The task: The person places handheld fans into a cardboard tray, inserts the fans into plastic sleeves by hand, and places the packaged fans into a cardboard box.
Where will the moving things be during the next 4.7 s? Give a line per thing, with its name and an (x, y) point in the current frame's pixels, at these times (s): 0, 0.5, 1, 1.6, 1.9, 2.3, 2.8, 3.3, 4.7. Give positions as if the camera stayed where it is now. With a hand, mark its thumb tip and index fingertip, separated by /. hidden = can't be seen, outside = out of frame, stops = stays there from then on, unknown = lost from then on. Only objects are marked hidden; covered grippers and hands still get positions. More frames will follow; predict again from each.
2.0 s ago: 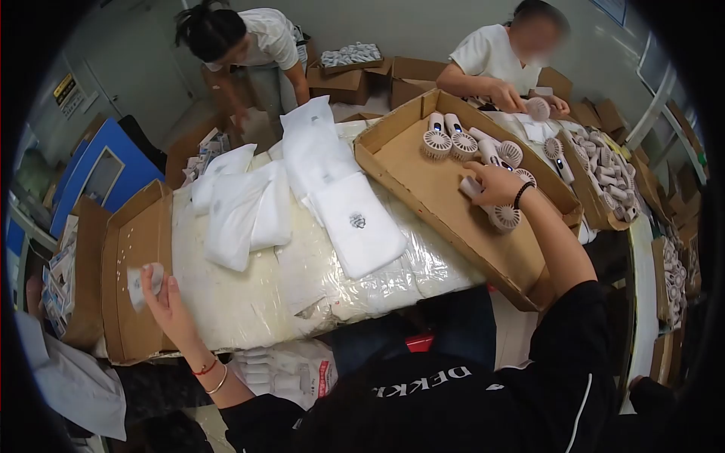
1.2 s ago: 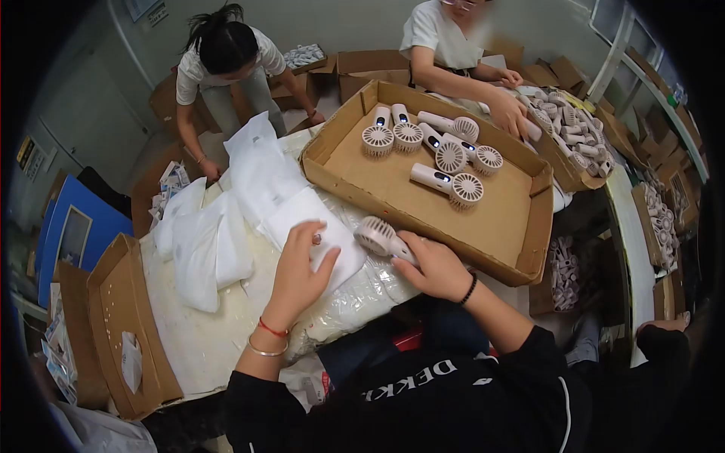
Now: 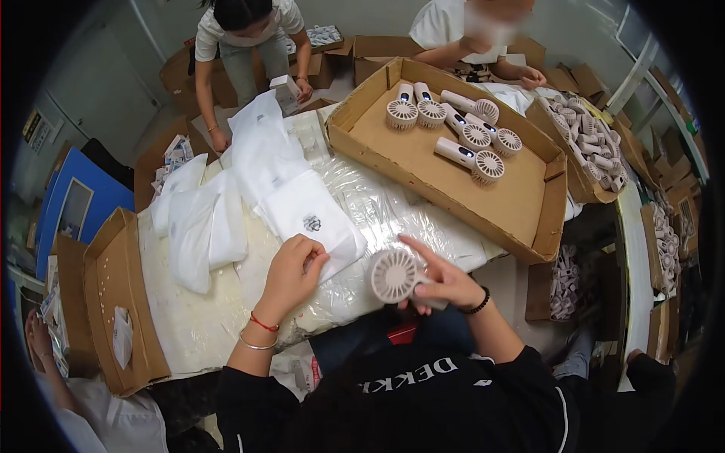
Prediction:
pink handheld fan: (402, 279) (380, 296) (381, 255) (100, 304) (107, 328) (107, 328) (107, 328) (107, 328) hidden
pink handheld fan: (471, 160) (471, 160) (471, 160) (458, 152) (465, 160) (405, 249) (390, 302) (378, 295) (120, 356)
pink handheld fan: hidden hidden hidden (453, 114) (453, 114) (453, 114) (453, 114) (453, 114) (438, 161)
translucent plastic sleeve: (315, 226) (335, 254) (375, 248) (100, 304) (107, 328) (107, 328) (107, 328) (107, 328) hidden
translucent plastic sleeve: hidden hidden hidden (313, 227) (313, 227) (315, 226) (320, 229) (340, 240) (120, 356)
left hand: (328, 260)/(320, 258) (346, 301)/(342, 298) (397, 314)/(393, 304) (136, 283)/(115, 273) (303, 274)/(301, 261) (328, 269)/(319, 257) (334, 264)/(329, 259) (349, 298)/(345, 295) (179, 294)/(160, 279)
right hand: (414, 287)/(404, 238) (394, 291)/(365, 280) (402, 257)/(385, 236) (453, 172)/(444, 145) (454, 159)/(461, 121) (422, 269)/(430, 244) (408, 309)/(378, 269) (394, 288)/(361, 280) (447, 161)/(438, 144)

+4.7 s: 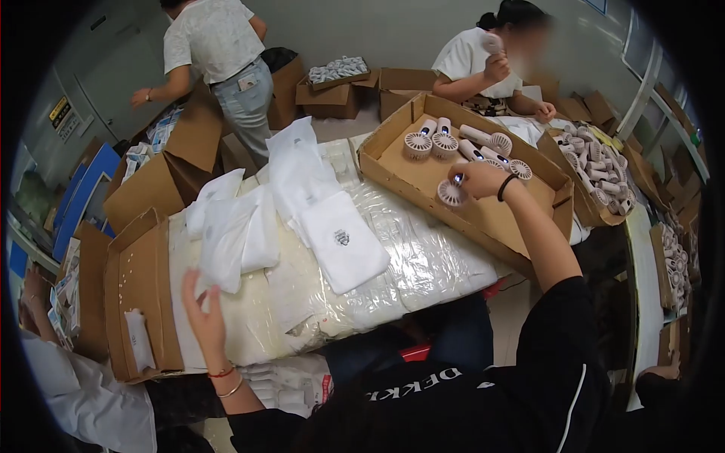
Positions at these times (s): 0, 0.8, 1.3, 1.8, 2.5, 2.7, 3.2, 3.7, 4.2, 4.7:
pink handheld fan: (455, 187) (434, 259) (399, 318) (394, 279) (121, 284) (132, 291) stops
pink handheld fan: hidden hidden (461, 178) (461, 178) (463, 184) (456, 154) (454, 248) (385, 329) (399, 317) (398, 305)
translucent plastic sleeve: (343, 240) (344, 240) (377, 272) (384, 269) (121, 284) (132, 291) stops
translucent plastic sleeve: hidden hidden hidden hidden (343, 241) (343, 241) (344, 241) (360, 275) (353, 284) (356, 275)
left hand: (211, 289)/(194, 273) (354, 275)/(347, 270) (366, 305)/(364, 301) (414, 325)/(415, 316) (170, 276)/(144, 260) (282, 302)/(268, 277) (356, 278)/(350, 270) (359, 304)/(357, 302) (372, 318)/(368, 316) (372, 312)/(368, 308)
right hand: (463, 189)/(456, 174) (443, 281)/(432, 241) (409, 313)/(383, 301) (418, 272)/(402, 255) (472, 182)/(457, 172) (470, 170)/(467, 150) (455, 283)/(449, 247) (403, 322)/(367, 320) (409, 315)/(382, 314) (412, 303)/(384, 308)

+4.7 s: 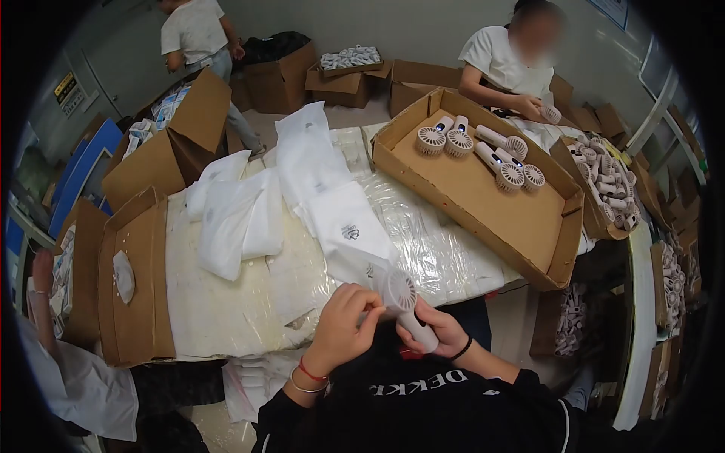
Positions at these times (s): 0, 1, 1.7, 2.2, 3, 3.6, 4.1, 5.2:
pink handheld fan: (406, 304) (397, 253) (118, 285) (118, 285) (118, 285) (118, 285) hidden hidden
pink handheld fan: (434, 135) (434, 135) (433, 136) (448, 126) (395, 311) (408, 249) (115, 278) (122, 311)
pink handheld fan: hidden hidden hidden hidden hidden (451, 161) (446, 163) (393, 315)
translucent plastic sleeve: (365, 270) (395, 250) (118, 285) (118, 285) (118, 285) (118, 285) hidden hidden
translucent plastic sleeve: hidden hidden (349, 236) (349, 234) (372, 272) (407, 247) (115, 278) (122, 311)
translucent plastic sleeve: hidden hidden hidden hidden hidden (349, 234) (349, 234) (372, 254)
left hand: (380, 310)/(377, 306) (420, 317)/(412, 295) (220, 277)/(211, 264) (361, 273)/(353, 264) (360, 298)/(357, 293) (416, 325)/(412, 304) (148, 261)/(132, 252) (372, 282)/(367, 279)
right hand: (421, 303)/(391, 305) (419, 269)/(408, 246) (448, 137)/(431, 124) (450, 156)/(450, 127) (413, 304)/(380, 292) (428, 257)/(403, 249) (454, 162)/(439, 142) (412, 309)/(371, 295)

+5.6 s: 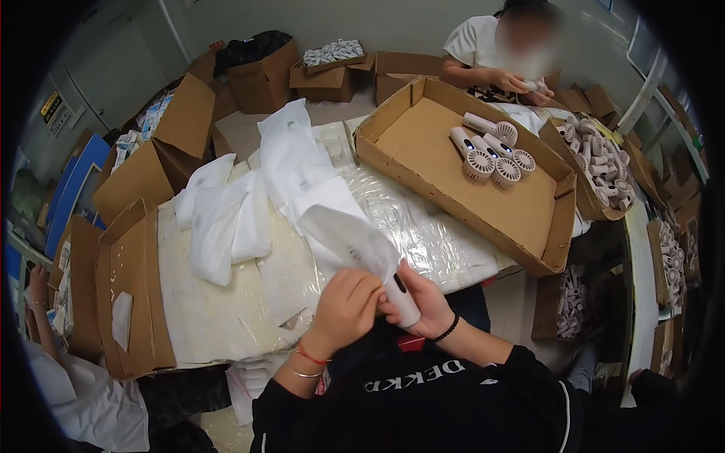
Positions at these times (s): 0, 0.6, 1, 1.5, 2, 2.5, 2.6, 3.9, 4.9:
pink handheld fan: (387, 281) (332, 262) (125, 304) (126, 329) (126, 329) (126, 329) (126, 329) hidden hidden
pink handheld fan: (473, 157) (473, 157) (461, 171) (466, 158) (407, 262) (383, 293) (385, 285) (170, 252) (131, 324)
pink handheld fan: hidden hidden hidden hidden (453, 153) (453, 153) (453, 153) (451, 152) (468, 204)
translucent plastic sleeve: (351, 243) (328, 254) (126, 304) (126, 329) (126, 329) (126, 329) (126, 329) hidden hidden
translucent plastic sleeve: hidden hidden (339, 229) (338, 227) (338, 229) (362, 260) (349, 243) (167, 247) (131, 324)
left hand: (372, 284)/(370, 280) (377, 303)/(356, 272) (143, 285)/(126, 279) (349, 271)/(342, 256) (350, 258)/(339, 256) (347, 279)/(343, 278) (350, 280)/(345, 279) (181, 262)/(191, 243) (349, 259)/(341, 256)
right hand: (400, 267)/(373, 260) (389, 255)/(372, 236) (470, 175)/(460, 156) (471, 180)/(473, 157) (423, 271)/(404, 235) (399, 285)/(371, 268) (401, 279)/(378, 263) (445, 155)/(438, 144) (475, 235)/(465, 210)

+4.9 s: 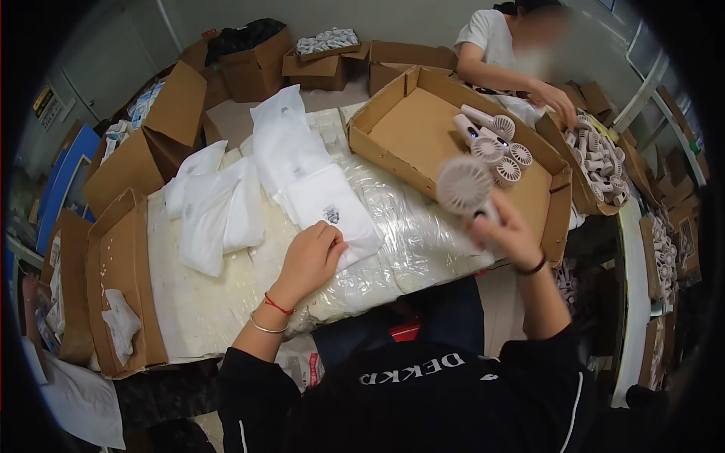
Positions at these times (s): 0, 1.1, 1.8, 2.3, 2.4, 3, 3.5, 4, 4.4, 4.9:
pink handheld fan: (470, 193) (389, 242) (124, 276) (124, 276) (124, 276) (124, 276) (124, 276) (124, 276) hidden hidden
pink handheld fan: (480, 142) (480, 142) (466, 181) (481, 128) (488, 150) (387, 294) (370, 260) (363, 257) (110, 275) (103, 297)
translucent plastic sleeve: (335, 217) (386, 237) (124, 276) (124, 276) (124, 276) (124, 276) (124, 276) (124, 276) hidden hidden
translucent plastic sleeve: hidden (332, 217) (332, 217) (332, 217) (334, 215) (356, 237) (347, 243) (355, 249) (110, 274) (103, 297)
left hand: (344, 248)/(336, 244) (410, 313)/(402, 288) (191, 247)/(156, 238) (344, 254)/(337, 241) (346, 255)/(336, 245) (350, 267)/(348, 262) (379, 277)/(382, 268) (390, 305)/(385, 273) (128, 244)/(115, 238) (340, 257)/(335, 246)
right hand: (474, 225)/(464, 199) (418, 250)/(388, 244) (481, 187)/(456, 171) (475, 156)/(481, 137) (478, 181)/(476, 155) (399, 290)/(359, 282) (403, 259)/(376, 252) (422, 252)/(399, 239) (510, 177)/(496, 160) (490, 196)/(491, 162)

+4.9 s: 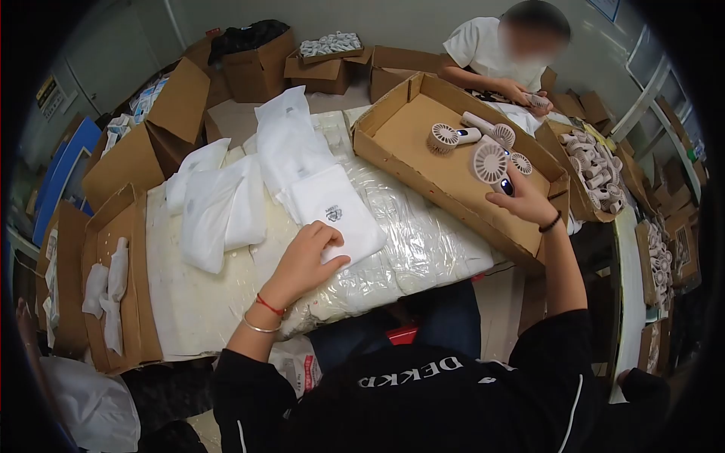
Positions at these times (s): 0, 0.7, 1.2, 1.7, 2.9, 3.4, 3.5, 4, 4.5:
pink handheld fan: (495, 168) (388, 290) (387, 261) (258, 220) (123, 284) stops
pink handheld fan: (451, 137) (451, 137) (451, 137) (451, 137) (387, 294) (397, 268) (395, 251) (387, 238) (132, 242)
translucent plastic sleeve: (335, 215) (362, 243) (363, 242) (245, 208) (123, 284) stops
translucent plastic sleeve: hidden hidden hidden (344, 216) (359, 230) (371, 238) (381, 241) (382, 233) (132, 243)
left hand: (343, 256)/(338, 246) (352, 273)/(348, 269) (407, 297)/(406, 288) (307, 262)/(287, 245) (360, 260)/(357, 255) (386, 278)/(389, 270) (395, 276)/(399, 267) (413, 302)/(409, 281) (150, 234)/(130, 225)
right hand: (491, 200)/(492, 168) (404, 290)/(365, 276) (416, 254)/(394, 236) (430, 182)/(416, 174) (410, 291)/(369, 270) (418, 257)/(383, 250) (424, 261)/(399, 234) (407, 235)/(378, 235) (439, 160)/(451, 134)

